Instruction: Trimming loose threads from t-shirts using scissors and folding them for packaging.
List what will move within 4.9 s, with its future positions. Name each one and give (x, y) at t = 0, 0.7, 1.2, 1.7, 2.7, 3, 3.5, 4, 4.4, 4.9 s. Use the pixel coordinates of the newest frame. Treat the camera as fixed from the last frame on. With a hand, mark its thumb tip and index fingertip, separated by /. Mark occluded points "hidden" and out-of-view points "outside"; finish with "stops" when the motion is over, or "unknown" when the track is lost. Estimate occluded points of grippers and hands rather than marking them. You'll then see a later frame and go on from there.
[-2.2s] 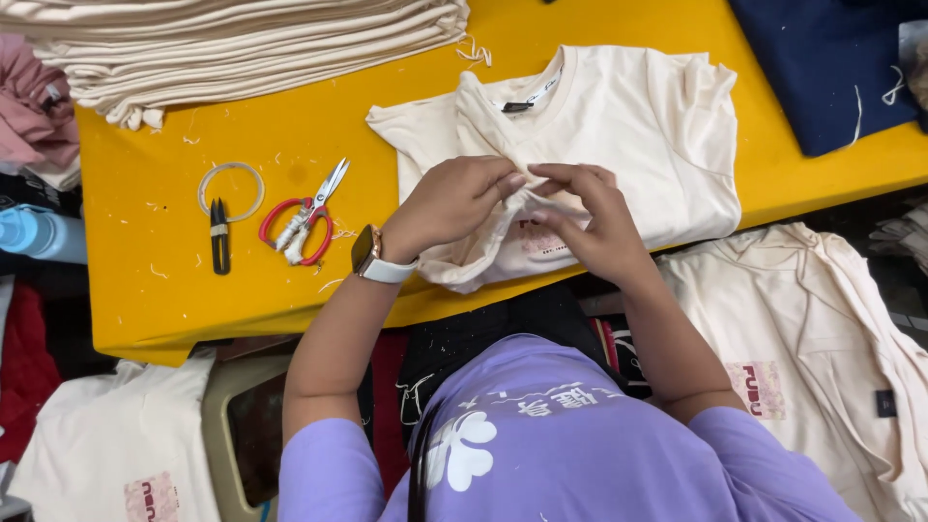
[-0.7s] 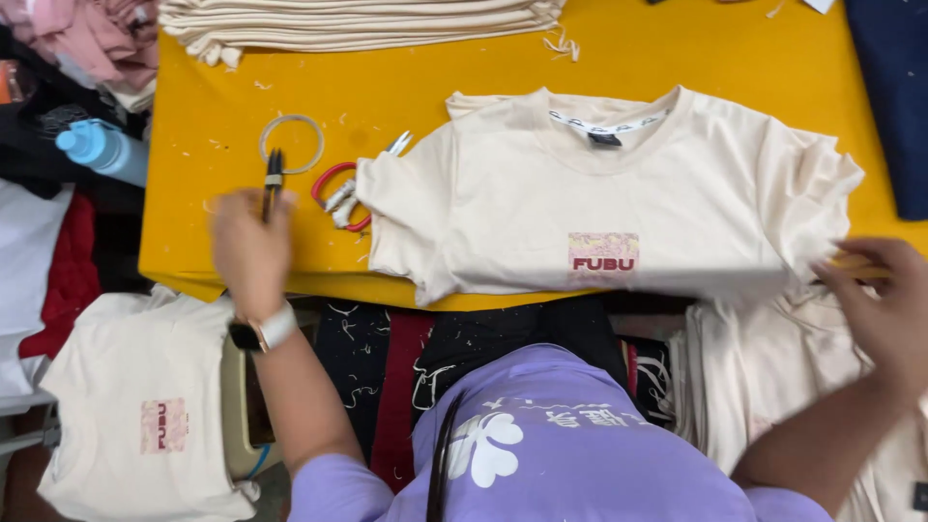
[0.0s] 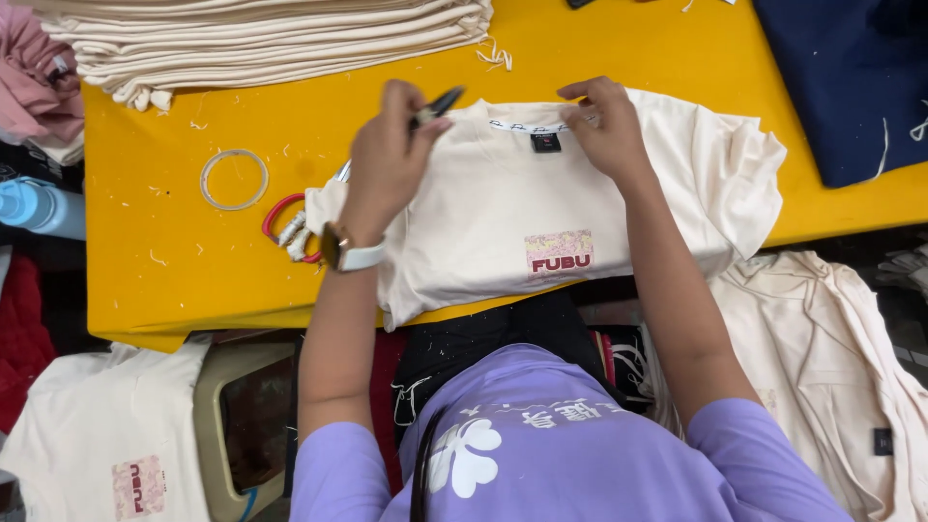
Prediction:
black thread snips: (434, 110) (464, 88) (449, 87) (453, 90) (453, 93) (453, 93) (453, 95) (454, 95) (452, 98) (460, 112)
left hand: (443, 119)/(418, 110) (474, 118)/(451, 92) (461, 107)/(447, 87) (464, 114)/(451, 92) (464, 117)/(453, 95) (464, 118)/(453, 94) (465, 119)/(454, 95) (466, 118)/(454, 94) (462, 121)/(454, 95) (470, 127)/(461, 112)
right hand: (565, 116)/(561, 100) (502, 132)/(505, 112) (485, 126)/(490, 120) (483, 133)/(491, 122) (491, 124)/(491, 123) (493, 121)/(491, 122) (500, 120)/(495, 123) (489, 123)/(489, 127) (504, 125)/(499, 122) (494, 125)/(496, 119)

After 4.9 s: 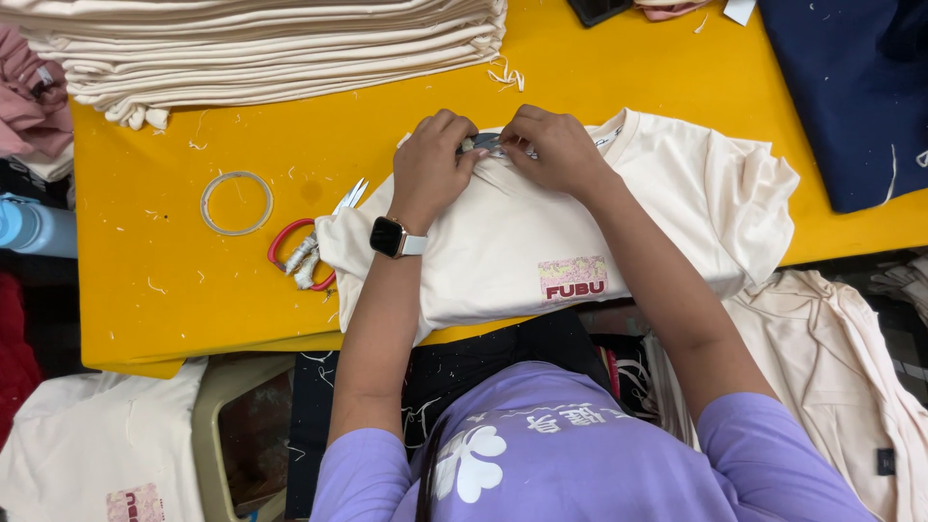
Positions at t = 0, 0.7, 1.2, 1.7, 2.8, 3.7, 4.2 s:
black thread snips: (480, 142) (480, 144) (475, 136) (489, 132) (447, 145) (495, 185) (498, 183)
left hand: (484, 150)/(474, 134) (484, 151)/(480, 139) (481, 141)/(474, 131) (490, 137)/(487, 124) (469, 174)/(456, 141) (497, 192)/(487, 184) (500, 189)/(489, 183)
right hand: (508, 148)/(510, 141) (509, 145)/(508, 142) (514, 138)/(514, 133) (517, 131)/(518, 129) (518, 199)/(551, 126) (514, 196)/(518, 166) (512, 193)/(516, 164)

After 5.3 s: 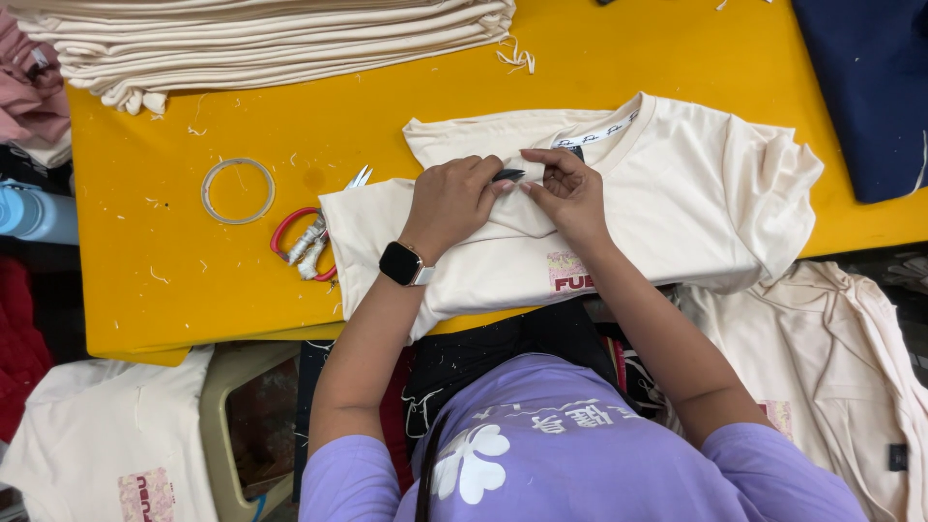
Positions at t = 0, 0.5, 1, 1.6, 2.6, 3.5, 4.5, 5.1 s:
right hand: (522, 185)/(527, 154) (520, 186)/(526, 154) (525, 166)/(522, 153) (529, 163)/(529, 151) stops

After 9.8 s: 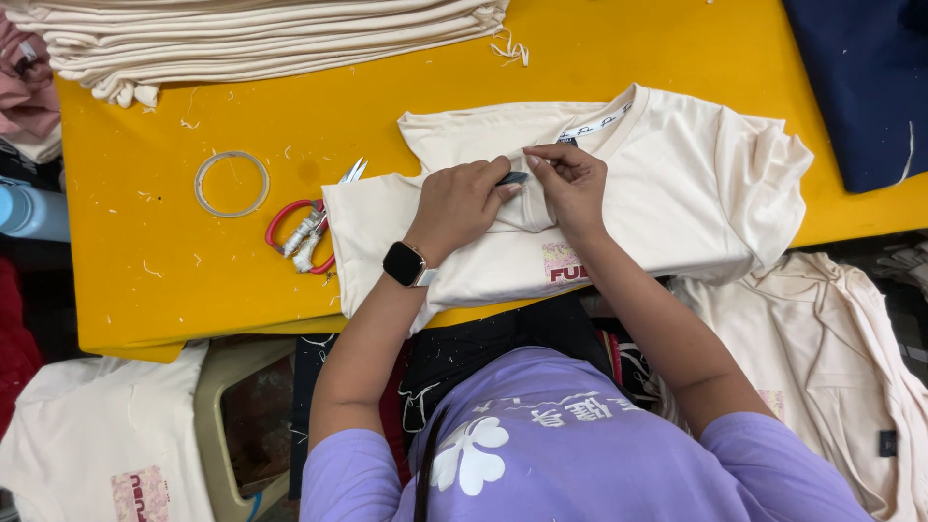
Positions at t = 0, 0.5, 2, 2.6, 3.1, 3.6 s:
cream FUBU t-shirt: (577, 213) (577, 214) (575, 216) (577, 211) (569, 204) (578, 241)
black thread snips: (512, 177) (510, 179) (507, 177) (447, 155) (406, 126) (448, 242)
left hand: (516, 187)/(504, 177) (515, 187)/(504, 178) (515, 185)/(503, 175) (455, 188)/(447, 159) (403, 149)/(401, 128) (437, 252)/(447, 231)
right hand: (526, 157)/(526, 147) (526, 158)/(527, 147) (524, 156)/(525, 145) (538, 149)/(537, 137) (634, 104)/(634, 83) (701, 253)/(675, 239)

